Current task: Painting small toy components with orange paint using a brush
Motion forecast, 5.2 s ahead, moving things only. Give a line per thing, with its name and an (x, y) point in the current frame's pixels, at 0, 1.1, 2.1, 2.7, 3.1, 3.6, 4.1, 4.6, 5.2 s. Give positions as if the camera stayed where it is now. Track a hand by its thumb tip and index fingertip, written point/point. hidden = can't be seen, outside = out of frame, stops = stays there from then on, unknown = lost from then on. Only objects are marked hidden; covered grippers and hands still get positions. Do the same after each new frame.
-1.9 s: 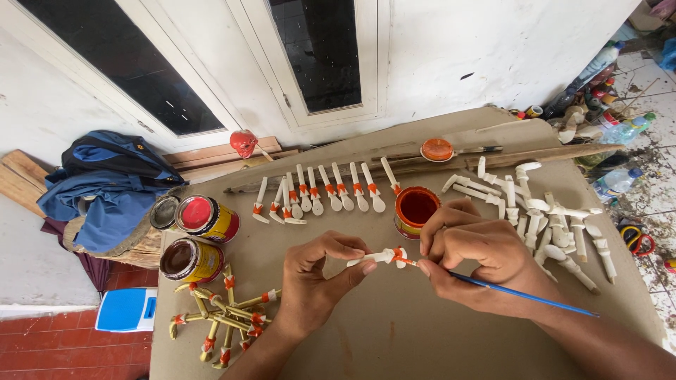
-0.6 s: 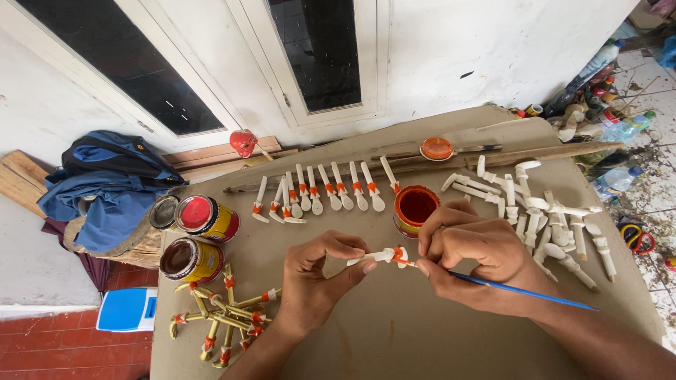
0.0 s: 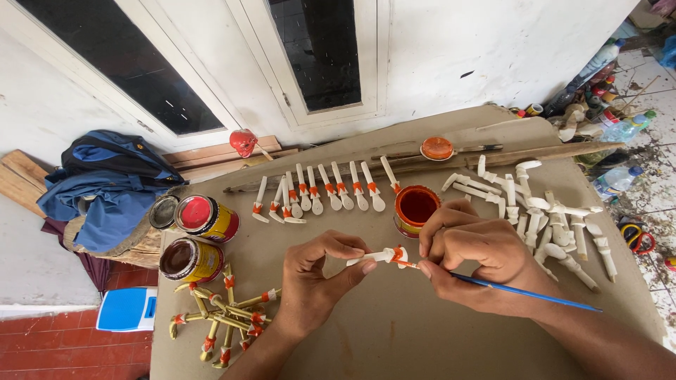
white toy leg with orange band: (382, 255) (382, 255) (383, 255) (383, 255) (383, 255) (382, 254) (365, 243) (361, 254) (361, 258)
thin blue paintbrush: (496, 286) (497, 288) (498, 287) (500, 284) (499, 287) (504, 280) (495, 215) (466, 192) (452, 196)
left hand: (374, 268)/(361, 260) (374, 268)/(360, 261) (374, 268)/(360, 261) (374, 269)/(361, 260) (374, 267)/(361, 261) (374, 268)/(361, 260) (357, 245)/(352, 228) (356, 242)/(348, 216) (357, 243)/(352, 233)
right hand: (417, 261)/(459, 274) (416, 262)/(459, 276) (418, 261)/(461, 274) (419, 259)/(463, 273) (419, 259)/(461, 272) (424, 253)/(468, 268) (443, 216)/(436, 202) (428, 207)/(441, 199) (423, 206)/(434, 207)

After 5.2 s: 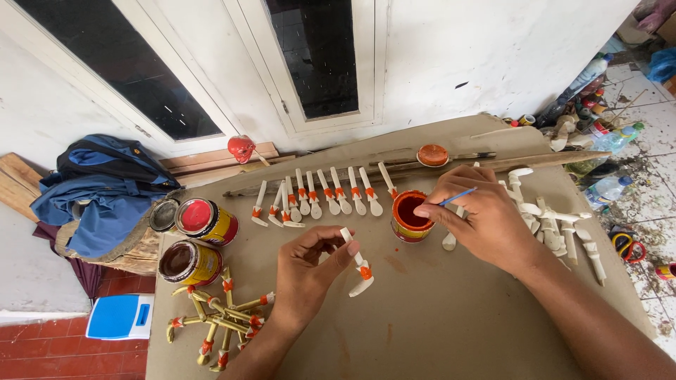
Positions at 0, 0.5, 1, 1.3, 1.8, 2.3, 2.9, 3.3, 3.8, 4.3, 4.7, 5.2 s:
white toy leg with orange band: (359, 261) (358, 259) (358, 258) (358, 258) (358, 258) (358, 258) (358, 258) (356, 260) (362, 266) (358, 270) stops
thin blue paintbrush: (448, 201) (487, 174) (484, 175) (473, 182) (451, 195) (479, 172) (469, 187) (481, 185) (463, 240) (467, 276) (460, 286) (454, 287)
left hand: (356, 246)/(351, 236) (354, 246)/(351, 233) (354, 246)/(354, 232) (354, 246)/(353, 234) (356, 248)/(355, 236) (355, 248)/(353, 238) (354, 247)/(351, 238) (352, 245)/(352, 235) (357, 249)/(350, 249) (360, 250)/(351, 247) (360, 251)/(349, 262) (357, 252)/(347, 258)
right hand: (420, 210)/(430, 211) (468, 169)/(466, 179) (477, 171)/(462, 177) (454, 182)/(450, 194) (423, 204)/(433, 205) (463, 172)/(460, 176) (445, 199)/(454, 191) (454, 192)/(460, 191) (438, 249)/(437, 245) (413, 284)/(444, 277) (403, 288)/(435, 284) (399, 289)/(430, 285)

